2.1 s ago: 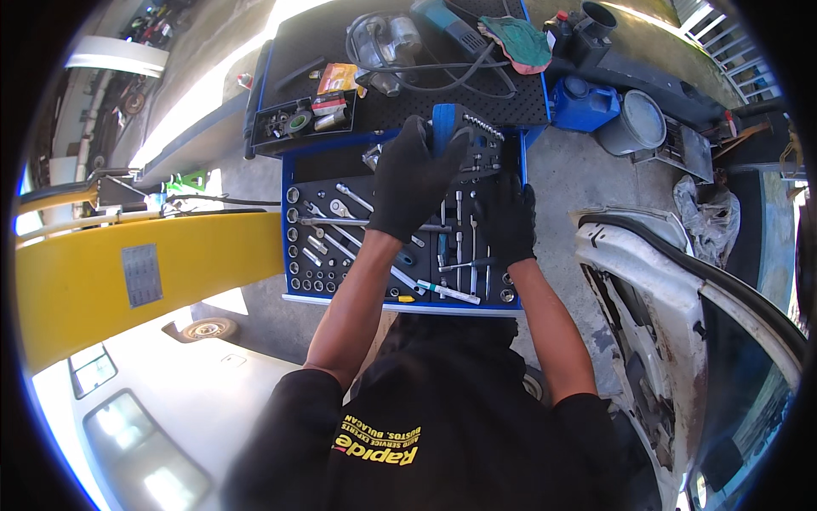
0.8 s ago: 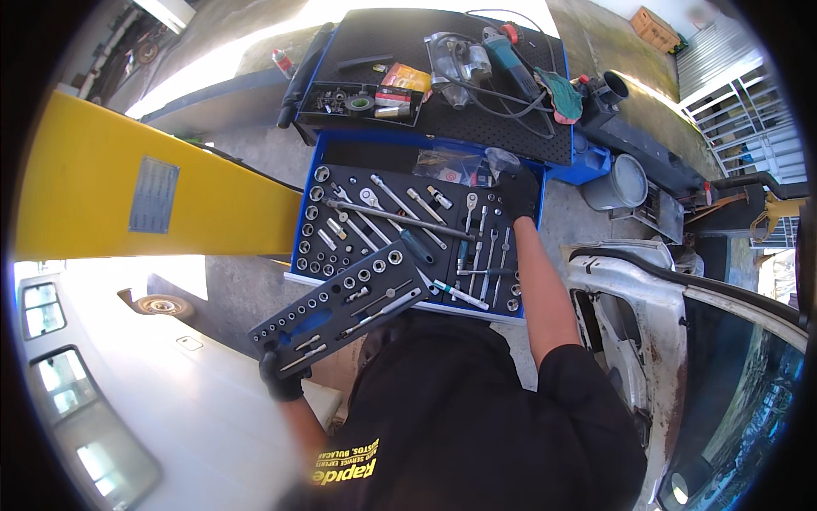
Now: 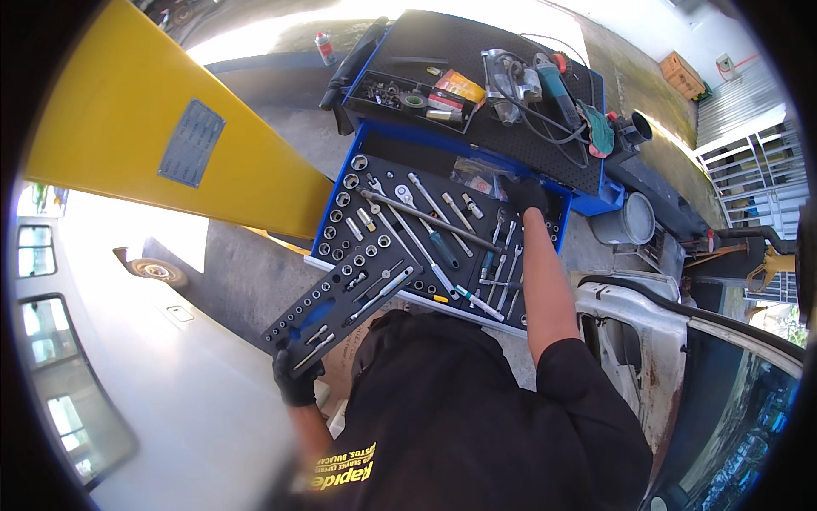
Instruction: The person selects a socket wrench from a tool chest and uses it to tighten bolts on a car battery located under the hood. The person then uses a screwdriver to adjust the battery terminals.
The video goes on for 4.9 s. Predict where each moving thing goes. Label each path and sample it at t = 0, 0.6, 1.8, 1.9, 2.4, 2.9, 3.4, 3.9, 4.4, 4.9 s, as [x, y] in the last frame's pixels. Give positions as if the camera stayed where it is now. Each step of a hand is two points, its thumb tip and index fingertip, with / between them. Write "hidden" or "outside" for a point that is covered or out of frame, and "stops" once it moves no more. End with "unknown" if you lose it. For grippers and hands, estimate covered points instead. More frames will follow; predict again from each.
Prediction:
black foam socket set tray: [342, 300] [315, 333] [325, 332] [325, 331] [349, 280] [477, 250] [491, 180] [495, 184] [512, 187] [509, 186]
clear plastic bags of parts: [483, 178] [385, 143] [408, 151] [413, 154] stops
left hand: [277, 349]/[288, 329] [276, 397]/[279, 374] [286, 392]/[292, 371] [284, 391]/[291, 369] [304, 323]/[312, 301] [402, 221]/[422, 212] [437, 173]/[438, 167] [442, 183]/[449, 171] [478, 174]/[463, 159] [471, 184]/[454, 170]
right hand: [499, 177]/[520, 184] [405, 147]/[413, 146] [398, 159]/[402, 143] [390, 167]/[392, 151] [434, 211]/[428, 203] [511, 258]/[503, 225] [565, 220]/[567, 221] [551, 219]/[556, 221] [553, 219]/[556, 220] [546, 219]/[549, 231]

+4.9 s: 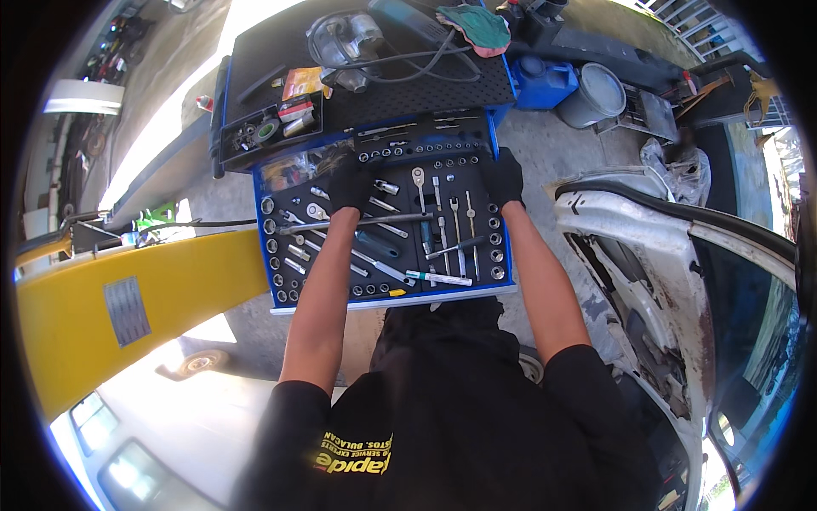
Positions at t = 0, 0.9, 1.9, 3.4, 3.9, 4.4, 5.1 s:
black plastic tray of small parts: [272, 126] [272, 126] [272, 126] [272, 126] [272, 126] [274, 127] [302, 175]
left hand: [378, 160]/[359, 155] [379, 162]/[365, 151] [387, 138]/[372, 139] [396, 162]/[361, 145] [402, 161]/[365, 145] [257, 135]/[274, 137] [293, 193]/[301, 196]
right hand: [480, 149]/[494, 158] [464, 135]/[498, 131] [466, 134]/[478, 121] [457, 175]/[451, 160] [437, 183]/[432, 166] [432, 179]/[429, 160] [432, 178]/[432, 160]

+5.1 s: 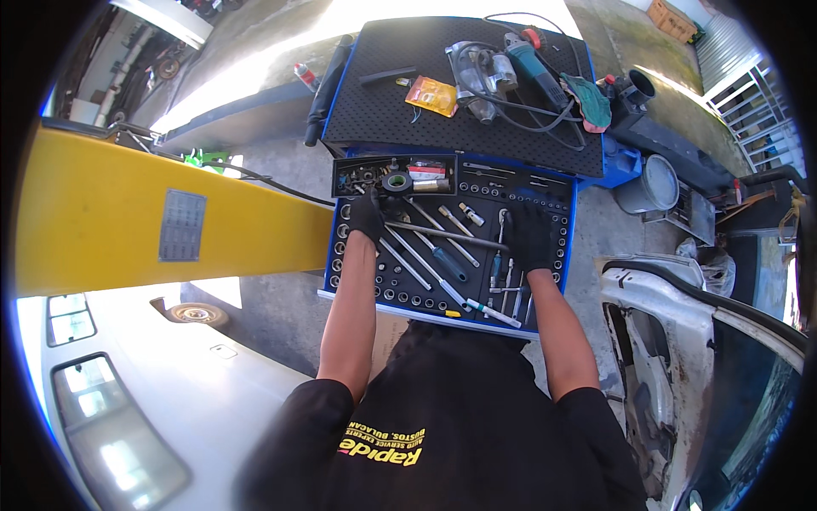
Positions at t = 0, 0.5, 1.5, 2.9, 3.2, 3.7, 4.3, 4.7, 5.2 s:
socket driver with dark handle: [508, 290] [508, 290] [501, 288] [457, 472] outside outside [521, 416] [587, 417] [580, 446]
left hand: [375, 190]/[379, 196] [374, 172]/[377, 182] [462, 281]/[465, 273] [439, 465]/[449, 460] [464, 510]/[471, 504] outside [500, 481]/[500, 473] [534, 463]/[534, 457] [548, 464]/[546, 458]
right hand: [509, 221]/[513, 205] [504, 219]/[509, 208] [495, 291]/[498, 280] [459, 459]/[463, 455] [476, 506]/[479, 501] outside [522, 417]/[522, 410] [591, 423]/[589, 416] [605, 446]/[602, 442]

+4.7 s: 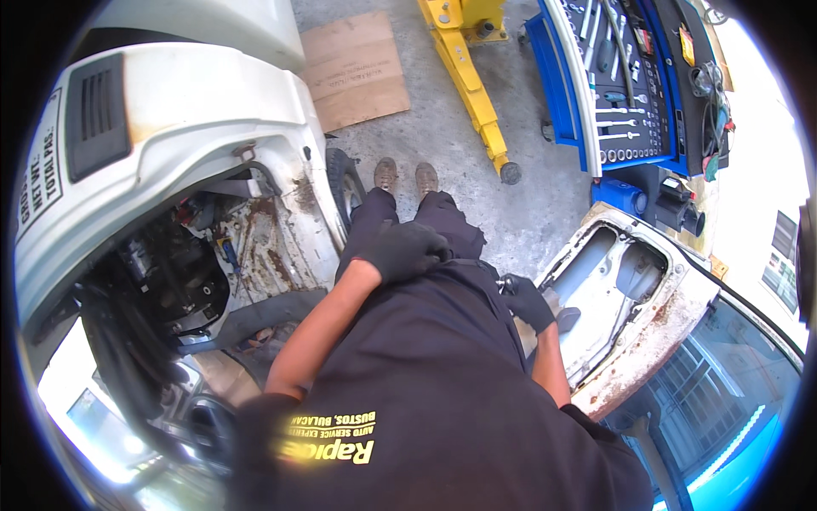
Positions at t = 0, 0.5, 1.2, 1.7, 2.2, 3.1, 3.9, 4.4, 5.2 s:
socket driver with dark handle: [503, 285] [462, 308] [404, 340] [305, 247] [257, 228] [251, 220] [240, 221] [242, 231] [252, 232]
long screwdriver with blue and yellow handle: [235, 263] [235, 263] [235, 263] [235, 263] [235, 263] hidden [235, 264] [231, 274] [253, 252]
left hand: [440, 260]/[443, 254] [436, 284]/[435, 277] [199, 377]/[199, 345] [151, 330]/[147, 301] [229, 245]/[226, 236] [248, 216]/[245, 213] [236, 212]/[237, 210] [242, 223]/[245, 224] [255, 237]/[251, 226]
right hand: [497, 297]/[497, 289] [475, 339]/[474, 333] [405, 354]/[402, 343] [299, 257]/[295, 240] [262, 226]/[257, 230] [253, 222]/[255, 214] [235, 230]/[238, 221] [238, 238]/[244, 232] [252, 239]/[226, 223]

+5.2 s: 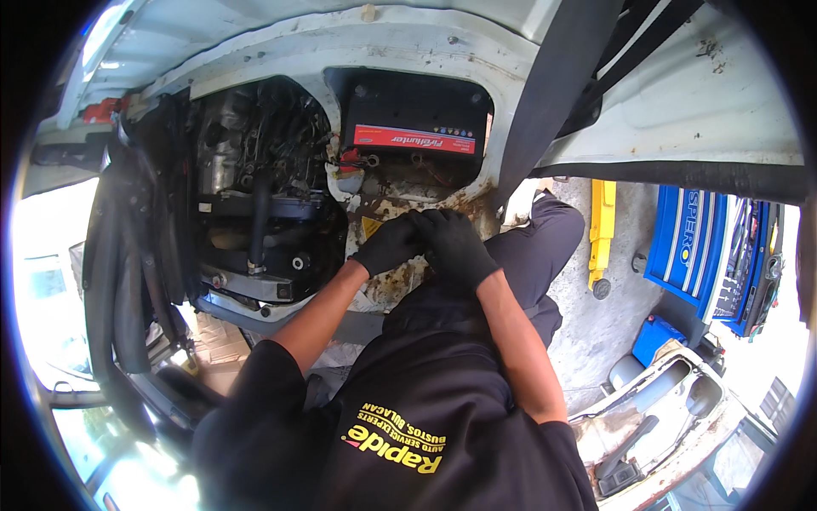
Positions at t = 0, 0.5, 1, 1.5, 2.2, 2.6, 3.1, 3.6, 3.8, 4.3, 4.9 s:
long screwdriver with blue and yellow handle: [431, 264] [475, 259] [495, 225] [478, 191] [491, 190] [538, 279] [529, 269] [481, 186] [476, 179] [473, 183] [468, 181]
battery cable with terminal clamp: [416, 158] [416, 158] [419, 102] [435, 100] [457, 128] [461, 136] [466, 149] [453, 125] [448, 117] [455, 116] [456, 118]
left hand: [425, 246]/[424, 230] [430, 174]/[425, 176] [432, 122]/[433, 125] [433, 113]/[430, 105] [452, 134]/[450, 119] [492, 219]/[509, 213] [468, 155]/[474, 148] [428, 125]/[441, 101] [433, 122]/[440, 98] stops
right hand: [431, 248]/[416, 211] [508, 289]/[521, 276] [522, 295]/[527, 284] [492, 249]/[501, 233] [503, 251]/[515, 227] [542, 341]/[553, 324] [532, 326]/[550, 306] [491, 237]/[505, 215] [486, 234]/[502, 206] [480, 243]/[493, 217] [467, 221]/[479, 215]

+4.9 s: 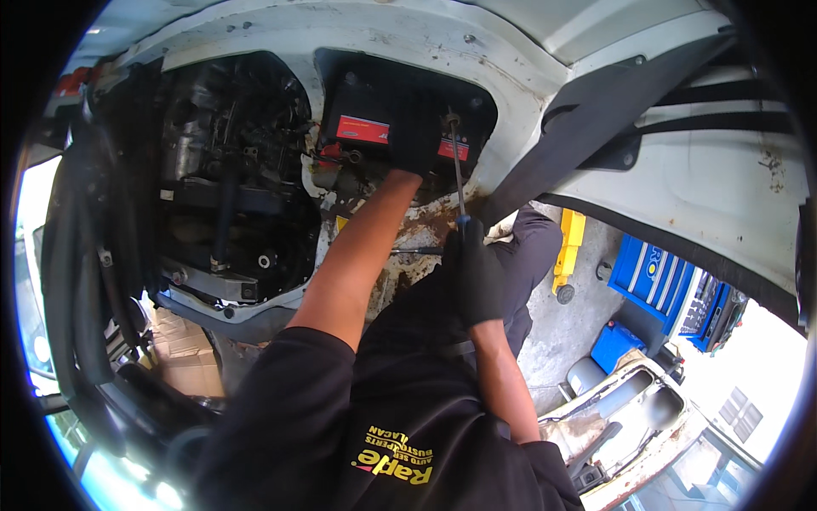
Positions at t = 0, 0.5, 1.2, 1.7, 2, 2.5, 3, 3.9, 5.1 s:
long screwdriver with blue and yellow handle: [460, 192] [458, 180] [453, 132] [453, 139] [460, 187] [460, 187] [461, 189] [453, 156] [463, 193]
right hand: [454, 233]/[465, 227] [455, 223]/[464, 223] [446, 173]/[454, 173] [448, 180]/[460, 179] [455, 224]/[462, 228] [456, 228]/[464, 234] [458, 227]/[465, 231] [452, 199]/[459, 200] [461, 232]/[471, 232]

